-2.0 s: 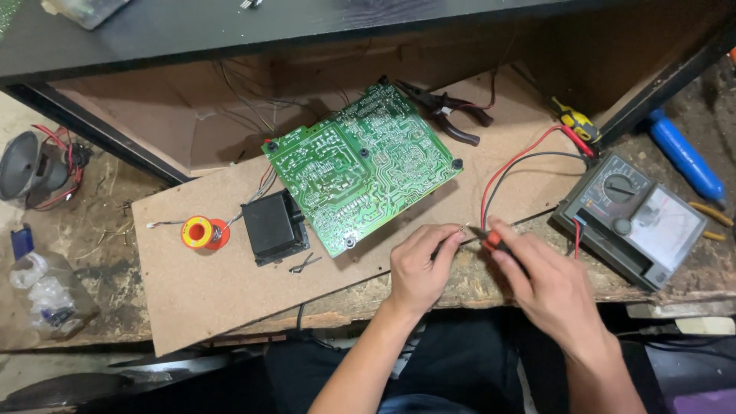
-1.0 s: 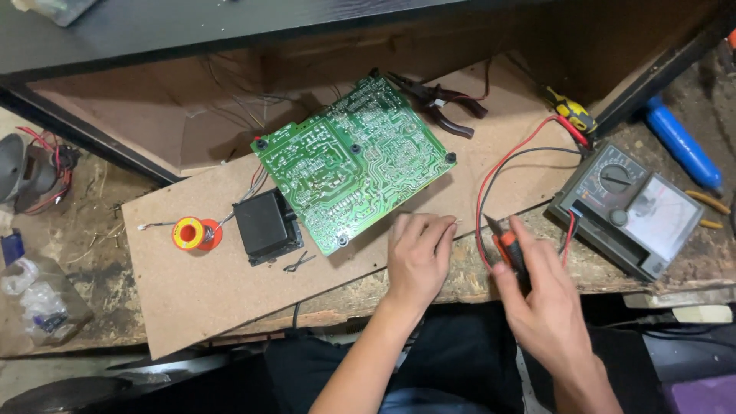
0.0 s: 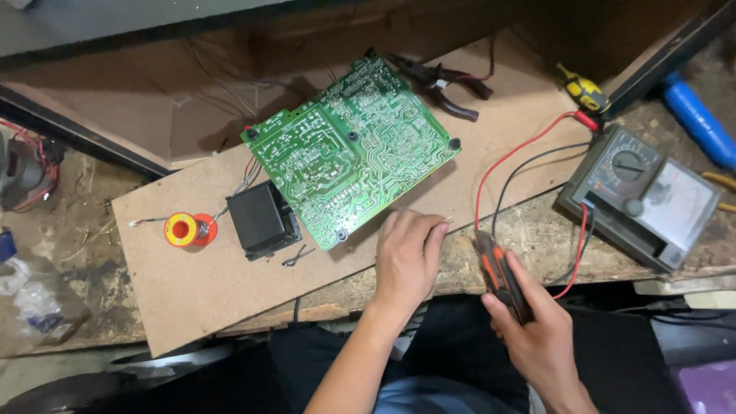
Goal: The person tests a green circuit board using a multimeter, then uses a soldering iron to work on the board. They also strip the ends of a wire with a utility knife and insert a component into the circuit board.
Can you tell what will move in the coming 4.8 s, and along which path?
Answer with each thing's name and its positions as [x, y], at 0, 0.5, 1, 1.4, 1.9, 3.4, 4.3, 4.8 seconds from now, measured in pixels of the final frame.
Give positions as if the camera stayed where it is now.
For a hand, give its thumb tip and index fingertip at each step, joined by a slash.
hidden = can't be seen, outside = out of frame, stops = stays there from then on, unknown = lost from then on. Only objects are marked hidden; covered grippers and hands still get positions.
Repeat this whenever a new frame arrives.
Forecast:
black and orange utility knife: [501, 276] [486, 266] [482, 269] [476, 268] [487, 261] [486, 261] [482, 260] [485, 253]
right hand: [490, 300]/[512, 255] [489, 290]/[496, 247] [484, 293]/[490, 253] [482, 295]/[484, 254] [489, 292]/[493, 250] [492, 290]/[497, 251] [489, 288]/[492, 249] [498, 282]/[499, 241]

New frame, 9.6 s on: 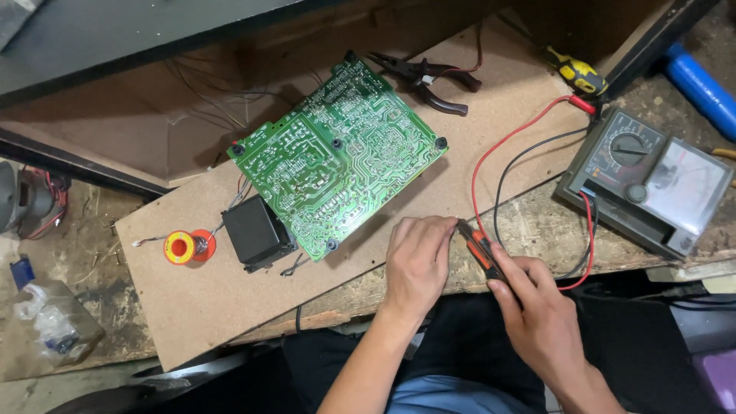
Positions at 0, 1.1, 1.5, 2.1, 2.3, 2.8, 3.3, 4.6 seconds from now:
right hand: [495, 285]/[495, 245] [494, 288]/[493, 248] [502, 282]/[504, 243] [499, 283]/[499, 243] [503, 282]/[505, 243] [495, 285]/[494, 247] [509, 279]/[512, 243] [499, 275]/[498, 238]

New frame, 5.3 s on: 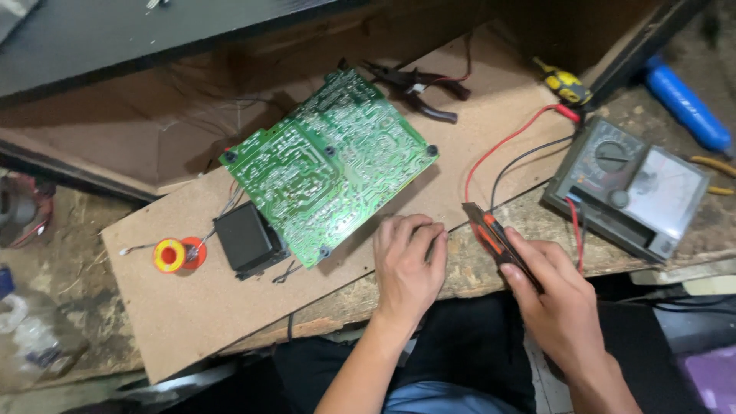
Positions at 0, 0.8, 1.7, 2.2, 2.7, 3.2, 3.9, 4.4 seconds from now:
black and orange utility knife: [496, 241] [710, 151] hidden hidden hidden hidden hidden hidden
small electronic component with wire leads: [451, 247] [459, 270] [448, 266] [441, 256] [340, 148] [337, 156] stops
left hand: [442, 230]/[441, 229] [463, 269]/[460, 264] [437, 276]/[434, 266] [439, 266]/[424, 243] [420, 255]/[416, 227] stops
right hand: [513, 267]/[515, 232] [513, 272]/[503, 250] [458, 269]/[458, 251] [461, 266]/[458, 241] [351, 156]/[340, 141] [347, 161]/[338, 153] [345, 164]/[336, 156] [342, 167]/[336, 158]

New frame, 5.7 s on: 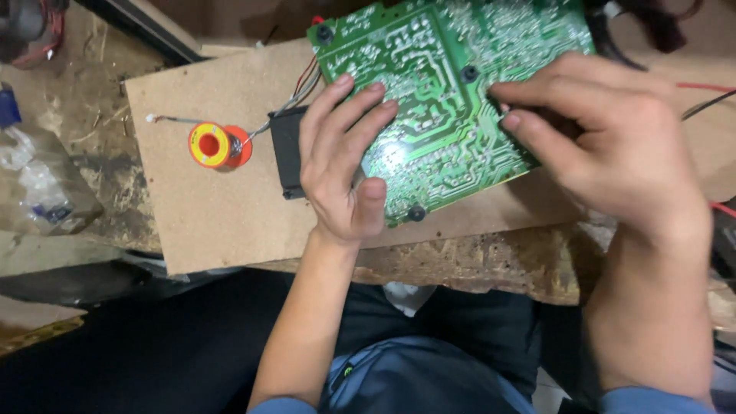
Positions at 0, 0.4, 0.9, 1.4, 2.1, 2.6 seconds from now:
small electronic component with wire leads: [501, 106] [499, 103] [495, 105] [496, 101] [502, 110] [551, 93]
left hand: [370, 190]/[394, 110] [363, 183]/[392, 111] [361, 179]/[389, 112] [358, 178]/[391, 112] [360, 185]/[393, 115] [395, 184]/[404, 119]
right hand: [501, 109]/[496, 92] [501, 113]/[493, 92] [498, 119]/[488, 92] [498, 114]/[488, 86] [506, 120]/[495, 102] [569, 102]/[547, 85]

